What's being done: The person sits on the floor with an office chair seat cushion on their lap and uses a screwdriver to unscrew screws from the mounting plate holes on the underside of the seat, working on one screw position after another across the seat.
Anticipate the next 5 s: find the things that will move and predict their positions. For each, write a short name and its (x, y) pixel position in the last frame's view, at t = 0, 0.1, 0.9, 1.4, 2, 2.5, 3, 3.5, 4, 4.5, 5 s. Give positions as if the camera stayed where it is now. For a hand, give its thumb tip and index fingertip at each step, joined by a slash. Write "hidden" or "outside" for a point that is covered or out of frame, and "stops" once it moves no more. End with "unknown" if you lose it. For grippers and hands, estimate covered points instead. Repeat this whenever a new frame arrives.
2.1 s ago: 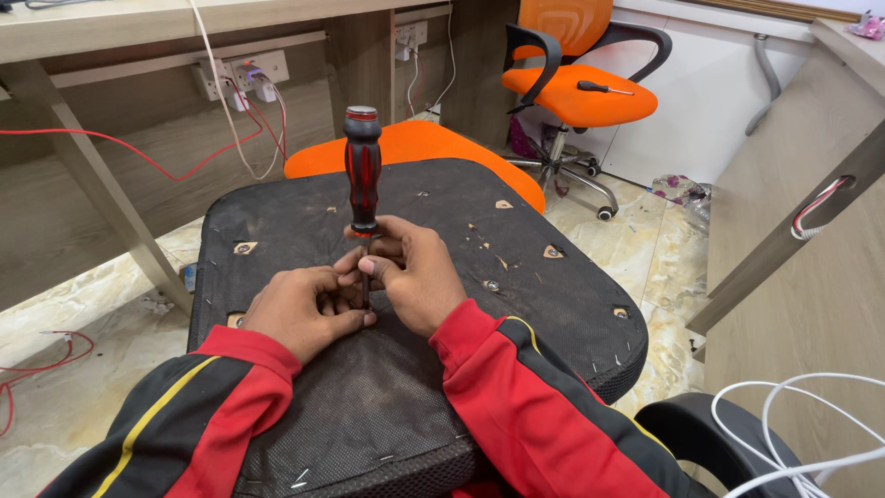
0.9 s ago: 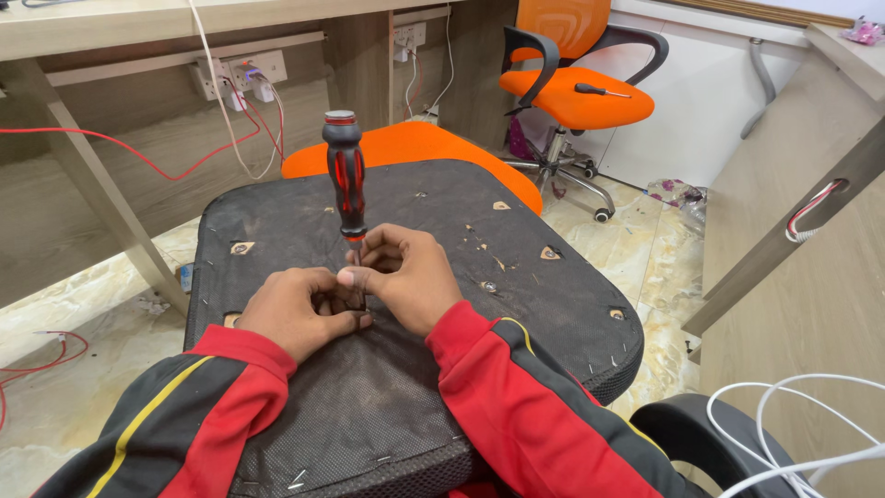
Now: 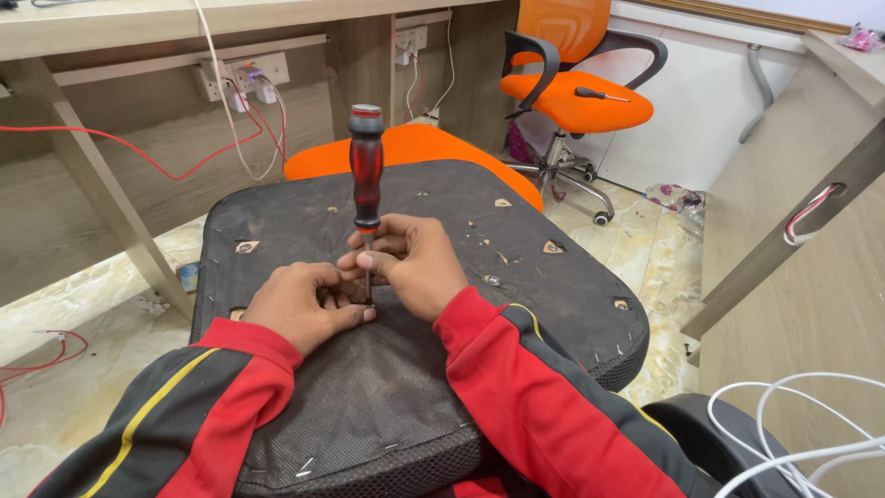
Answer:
large red and black screwdriver: (366, 192) (358, 195) (366, 203) (371, 202) (372, 201) (379, 196) (440, 200) (455, 203) (444, 202) (404, 200) (381, 199)
black chair seat cushion: (409, 302) (411, 301) (407, 303) (408, 301) (408, 303) (418, 303) (460, 306) (479, 311) (464, 308) (433, 304) (412, 303)
left hand: (370, 316)/(354, 297) (372, 316)/(355, 299) (365, 318)/(348, 304) (363, 316)/(347, 302) (364, 317)/(348, 304) (373, 315)/(354, 304) (415, 312)/(404, 297) (437, 314)/(430, 297) (421, 314)/(415, 298) (389, 313)/(382, 299) (367, 314)/(361, 297)
right hand: (361, 257)/(355, 241) (356, 262)/(364, 245) (354, 273)/(355, 257) (368, 265)/(354, 248) (362, 268)/(358, 252) (378, 262)/(368, 250) (417, 264)/(426, 253) (443, 269)/(447, 255) (424, 270)/(430, 257) (393, 262)/(399, 249) (366, 265)/(373, 255)

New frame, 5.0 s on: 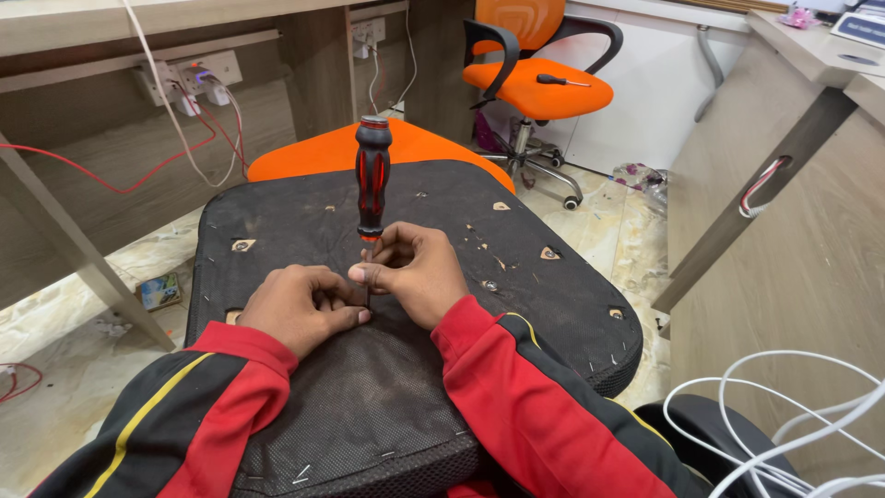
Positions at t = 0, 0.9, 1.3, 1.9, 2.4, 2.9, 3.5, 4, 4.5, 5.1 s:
large red and black screwdriver: (371, 202) (360, 203) (356, 202) (360, 203) (356, 204) (351, 202) (357, 204) (360, 203) (354, 205) (368, 204)
left hand: (363, 318)/(354, 302) (351, 320)/(338, 305) (353, 319)/(337, 308) (355, 320)/(341, 307) (353, 320)/(338, 305) (356, 320)/(341, 305) (355, 320)/(342, 306) (355, 320)/(344, 307) (355, 320)/(337, 308) (360, 317)/(346, 303)
right hand: (359, 270)/(365, 259) (347, 273)/(349, 259) (354, 270)/(350, 258) (351, 274)/(349, 263) (356, 273)/(344, 262) (356, 264)/(342, 257) (349, 276)/(351, 264) (350, 275)/(354, 265) (351, 277)/(353, 263) (356, 274)/(362, 266)

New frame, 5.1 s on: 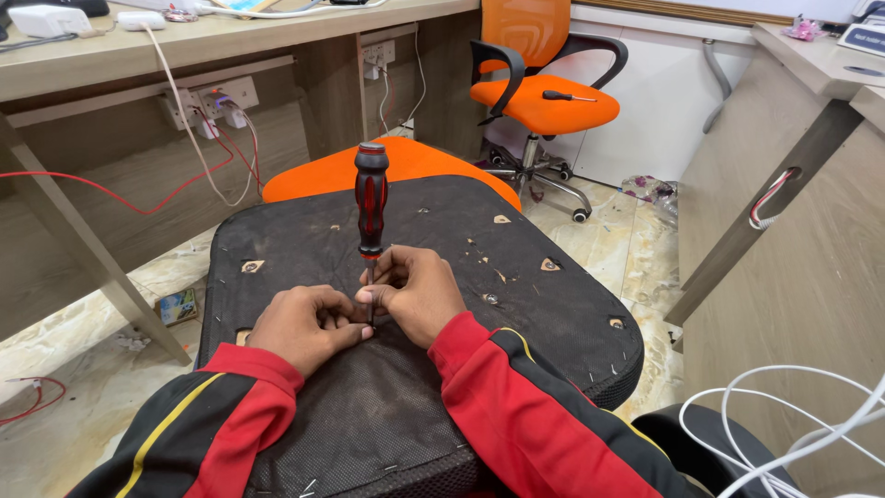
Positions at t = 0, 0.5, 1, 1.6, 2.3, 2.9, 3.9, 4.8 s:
large red and black screwdriver: (371, 223) (381, 223) (379, 225) (371, 226) (373, 226) (388, 219) (404, 227) (388, 223)
left hand: (366, 333)/(352, 319) (378, 333)/(361, 320) (380, 332)/(366, 319) (382, 331)/(366, 312) (382, 330)/(364, 315) (384, 329)/(372, 318) stops
right hand: (361, 291)/(367, 282) (374, 291)/(367, 282) (376, 291)/(368, 286) (372, 292)/(372, 283) (375, 287)/(371, 284) (390, 241)/(370, 234) (378, 257)/(391, 246) (385, 253)/(381, 250)

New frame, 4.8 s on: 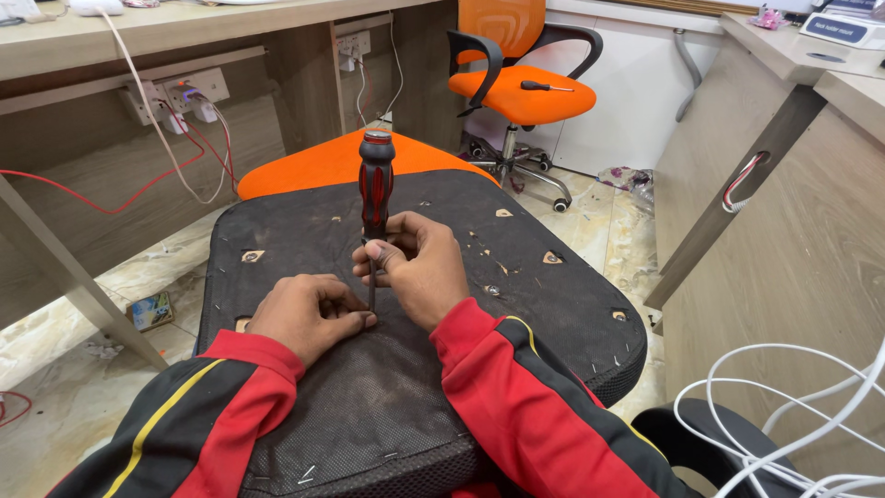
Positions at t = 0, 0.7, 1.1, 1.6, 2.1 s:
large red and black screwdriver: (375, 212) (377, 214) (490, 160) (424, 222) (414, 259)
black chair seat cushion: (411, 310) (411, 311) (408, 297) (378, 295) (388, 283)
left hand: (371, 323)/(359, 313) (370, 323)/(359, 312) (398, 319)/(374, 257) (405, 288)/(386, 238) (364, 286)/(351, 282)
right hand: (372, 242)/(368, 239) (372, 245)/(360, 237) (478, 177)/(475, 178) (423, 234)/(436, 227) (413, 269)/(412, 251)

